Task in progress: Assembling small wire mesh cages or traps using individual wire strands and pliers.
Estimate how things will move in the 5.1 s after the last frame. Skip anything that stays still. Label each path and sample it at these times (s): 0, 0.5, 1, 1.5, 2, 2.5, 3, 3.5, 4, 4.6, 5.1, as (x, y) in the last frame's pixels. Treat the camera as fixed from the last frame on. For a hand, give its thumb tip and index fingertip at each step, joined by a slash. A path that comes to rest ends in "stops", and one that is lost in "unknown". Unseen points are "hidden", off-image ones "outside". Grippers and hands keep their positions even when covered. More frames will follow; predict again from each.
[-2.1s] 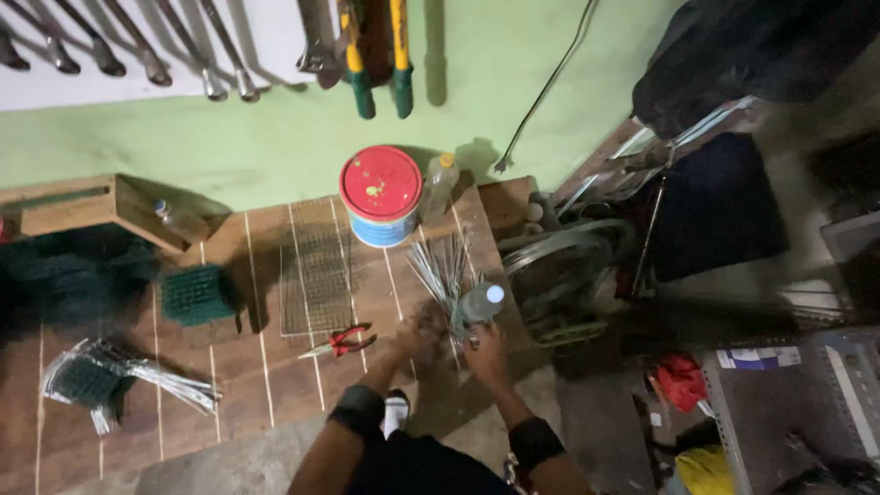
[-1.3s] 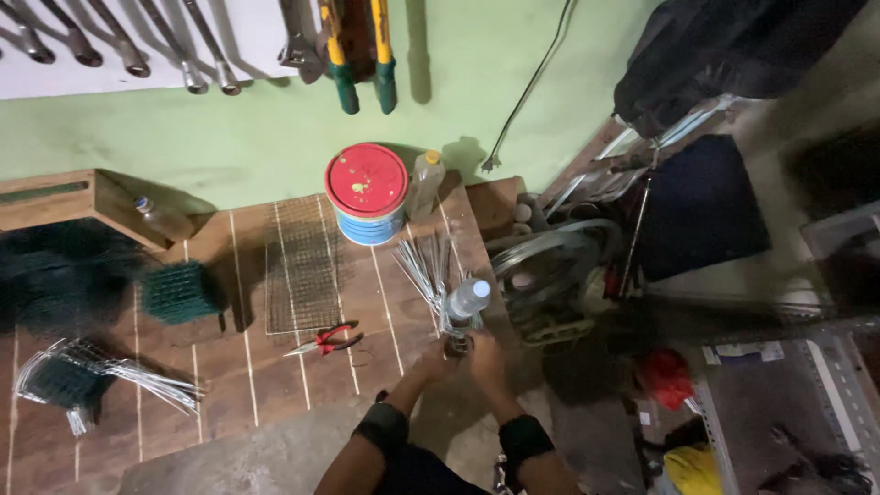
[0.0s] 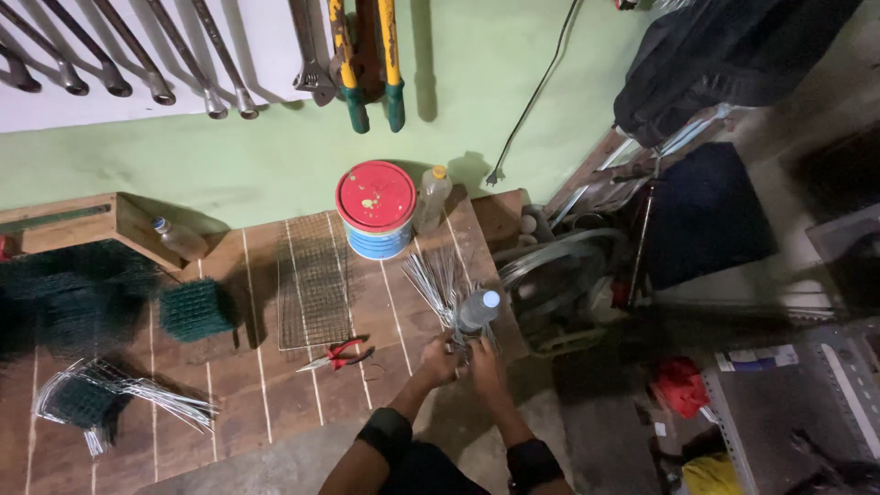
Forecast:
bent silver wire frame: hidden (459, 339) (431, 331) (372, 309) (271, 321) (100, 347) (66, 346) (71, 335) (55, 326) (50, 336) (69, 349)
small green wire mesh piece: hidden hidden hidden hidden hidden hidden (168, 311) (180, 301) (132, 256) (74, 292) (74, 305)
left hand: (463, 351)/(453, 330) (458, 325)/(454, 316) (427, 313)/(430, 308) (365, 316)/(363, 299) (251, 319)/(255, 298) (73, 347)/(81, 326) (35, 347)/(43, 326) (43, 339)/(52, 319) (17, 328)/(28, 307) (8, 338)/(20, 312) (12, 339)/(31, 312)
right hand: (473, 354)/(468, 339) (469, 344)/(464, 341) (440, 339)/(434, 333) (403, 327)/(404, 317) (306, 313)/(313, 286) (197, 359)/(205, 326) (162, 335)/(177, 286) (174, 321)/(195, 270) (130, 292)/(153, 227) (92, 301)/(82, 292) (112, 303)/(130, 264)

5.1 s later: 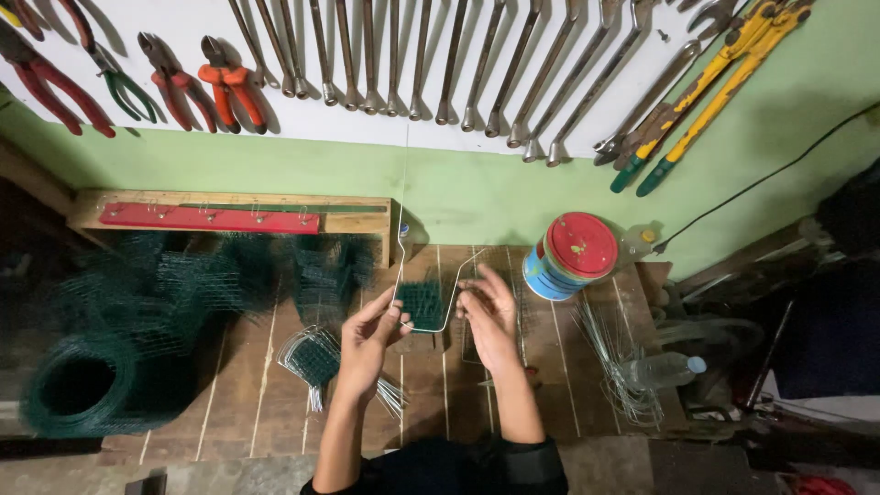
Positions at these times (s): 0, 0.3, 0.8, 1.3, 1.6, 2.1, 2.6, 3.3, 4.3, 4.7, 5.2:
bent silver wire frame: (424, 327) (424, 327) (429, 330) (416, 330) (414, 333) (418, 334) (430, 330) (454, 333) (464, 335) (462, 337) (459, 344)
small green wire mesh piece: (433, 292) (431, 295) (433, 301) (422, 304) (421, 305) (424, 306) (435, 299) (458, 303) (469, 301) (468, 303) (463, 311)
left hand: (394, 309)/(397, 289) (401, 310)/(406, 289) (403, 313)/(411, 290) (438, 321)/(368, 273) (433, 322)/(382, 279) (441, 327)/(406, 281) (451, 326)/(409, 276) (477, 325)/(437, 281) (485, 331)/(448, 280) (485, 333)/(444, 284) (483, 339)/(443, 292)
right hand: (462, 296)/(474, 266) (453, 298)/(467, 271) (459, 293)/(476, 284) (451, 301)/(466, 292) (450, 302)/(465, 294) (452, 306)/(466, 297) (478, 296)/(469, 288) (499, 300)/(493, 292) (518, 309)/(511, 299) (515, 303)/(523, 293) (506, 312)/(528, 297)

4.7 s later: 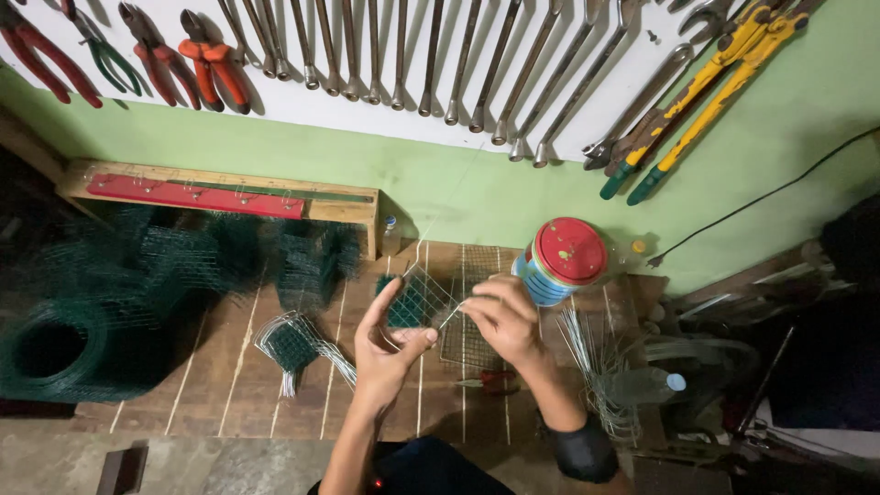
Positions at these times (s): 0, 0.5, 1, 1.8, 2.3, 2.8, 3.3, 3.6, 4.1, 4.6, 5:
bent silver wire frame: (410, 337) (408, 344) (409, 346) (385, 335) (380, 331) (371, 328) (363, 323) (362, 329) (367, 334) (362, 336) (357, 317)
small green wire mesh piece: (419, 302) (416, 311) (416, 314) (388, 304) (385, 304) (377, 302) (371, 301) (372, 306) (378, 306) (373, 311) (367, 303)
red-handled needle-nose pliers: (487, 384) (487, 384) (487, 384) (482, 387) (478, 397) (444, 341) (419, 322) (421, 325) (426, 324) (425, 319) (419, 318)
left hand: (434, 335)/(400, 282) (431, 340)/(396, 289) (432, 341)/(391, 292) (402, 325)/(361, 281) (399, 327)/(358, 286) (387, 327)/(350, 288) (377, 329)/(346, 295) (377, 331)/(346, 297) (376, 340)/(351, 280) (374, 342)/(356, 283) (375, 331)/(359, 304)
right hand: (467, 306)/(474, 297) (462, 315)/(486, 301) (463, 315)/(481, 301) (487, 396)/(485, 367) (479, 407)/(481, 375) (444, 339)/(436, 333) (415, 324)/(420, 307) (414, 324)/(416, 313) (419, 321)/(421, 308) (413, 317)/(417, 300) (419, 314)/(408, 310)

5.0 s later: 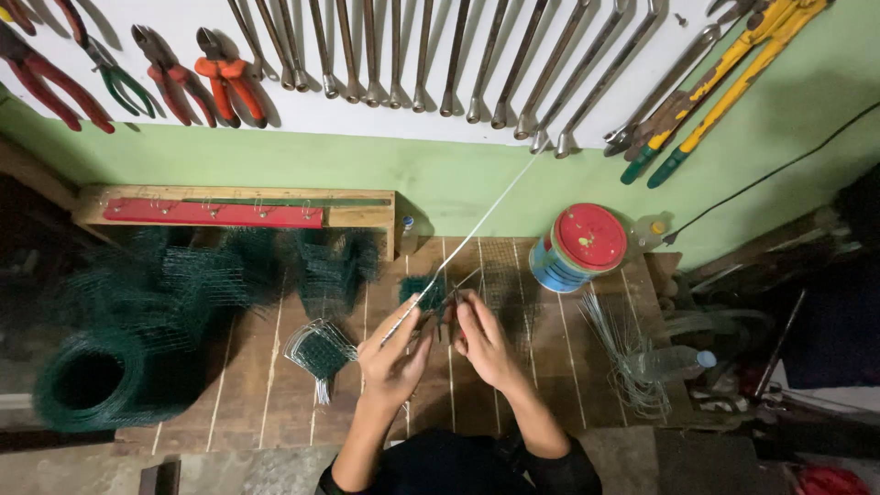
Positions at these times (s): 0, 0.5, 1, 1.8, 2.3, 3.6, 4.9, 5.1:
bent silver wire frame: (411, 316) (412, 334) (412, 335) (409, 338) (407, 342) (417, 341) (466, 331) (475, 318)
small green wire mesh piece: (419, 302) (420, 323) (420, 324) (415, 313) (414, 314) (424, 315) (467, 301) (473, 287)
red-handled needle-nose pliers: (459, 312) (459, 334) (458, 333) (467, 320) (470, 321) (481, 306) (506, 273) (528, 257)
left hand: (428, 329)/(415, 304) (418, 338)/(427, 325) (419, 338)/(426, 326) (425, 339)/(383, 284) (423, 341)/(382, 291) (431, 348)/(408, 280) (445, 306)/(430, 268) (453, 302)/(429, 263)
right hand: (462, 308)/(449, 306) (465, 317)/(448, 313) (465, 318)/(451, 314) (466, 322)/(467, 305) (467, 325)/(469, 305) (473, 321)/(473, 303) (492, 275)/(492, 281) (511, 259)/(501, 267)

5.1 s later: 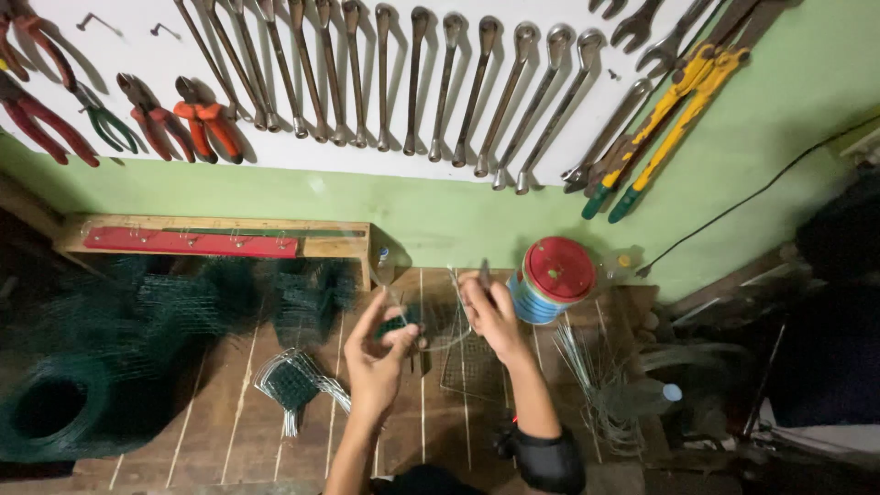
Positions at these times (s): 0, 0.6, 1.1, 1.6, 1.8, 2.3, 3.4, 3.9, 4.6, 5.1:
bent silver wire frame: (433, 344) (451, 339) (460, 350) (469, 346) (471, 345) (457, 326) (456, 326) (447, 328) (424, 319) (414, 326)
small green wire mesh piece: (432, 313) (446, 308) (448, 319) (450, 317) (453, 317) (441, 304) (443, 304) (432, 305) (407, 295) (399, 301)
red-handled needle-nose pliers: (485, 283) (499, 313) (508, 313) (517, 310) (517, 311) (502, 334) (502, 330) (495, 337) (458, 339) (448, 346)
left hand: (410, 328)/(386, 290) (424, 338)/(397, 312) (432, 342)/(387, 308) (440, 346)/(397, 310) (441, 345)/(401, 311) (432, 335)/(388, 306) (440, 336)/(401, 308) (431, 337)/(386, 308) (401, 329)/(357, 299) (391, 333)/(350, 300)
right hand: (469, 285)/(461, 293) (479, 318)/(474, 302) (490, 311)/(478, 303) (496, 311)/(489, 296) (491, 311)/(487, 293) (472, 334)/(475, 311) (472, 333)/(472, 310) (464, 341)/(463, 314) (436, 334)/(437, 320) (438, 334)/(427, 328)

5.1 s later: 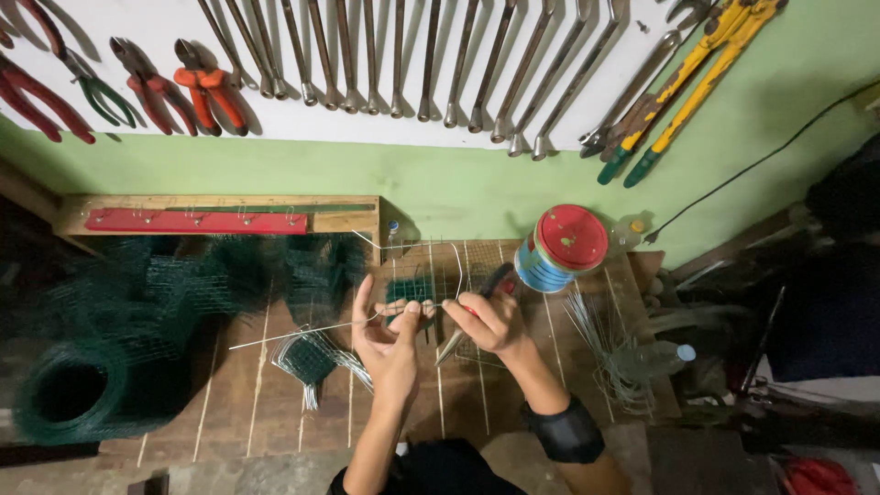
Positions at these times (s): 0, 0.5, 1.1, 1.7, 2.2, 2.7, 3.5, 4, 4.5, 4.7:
bent silver wire frame: (436, 300) (425, 301) (420, 296) (424, 295) (447, 291) (459, 293) (466, 294) (468, 288) (470, 293) (472, 297)
small green wire mesh piece: (419, 275) (408, 278) (406, 273) (407, 272) (431, 269) (442, 275) (445, 276) (447, 270) (449, 275) (451, 277)
red-handled needle-nose pliers: (470, 319) (465, 306) (464, 302) (468, 295) (488, 292) (497, 295) (490, 302) stops
left hand: (414, 307)/(370, 275) (401, 313)/(352, 283) (398, 311)/(347, 281) (402, 308)/(353, 280) (431, 305)/(399, 277) (458, 305)/(447, 294) (465, 304)/(457, 296) stops
right hand: (459, 307)/(449, 301) (434, 312)/(433, 312) (432, 308)/(433, 304) (437, 303)/(438, 300) (461, 297)/(460, 299) (475, 297)/(470, 297) (489, 303)/(481, 301) stops

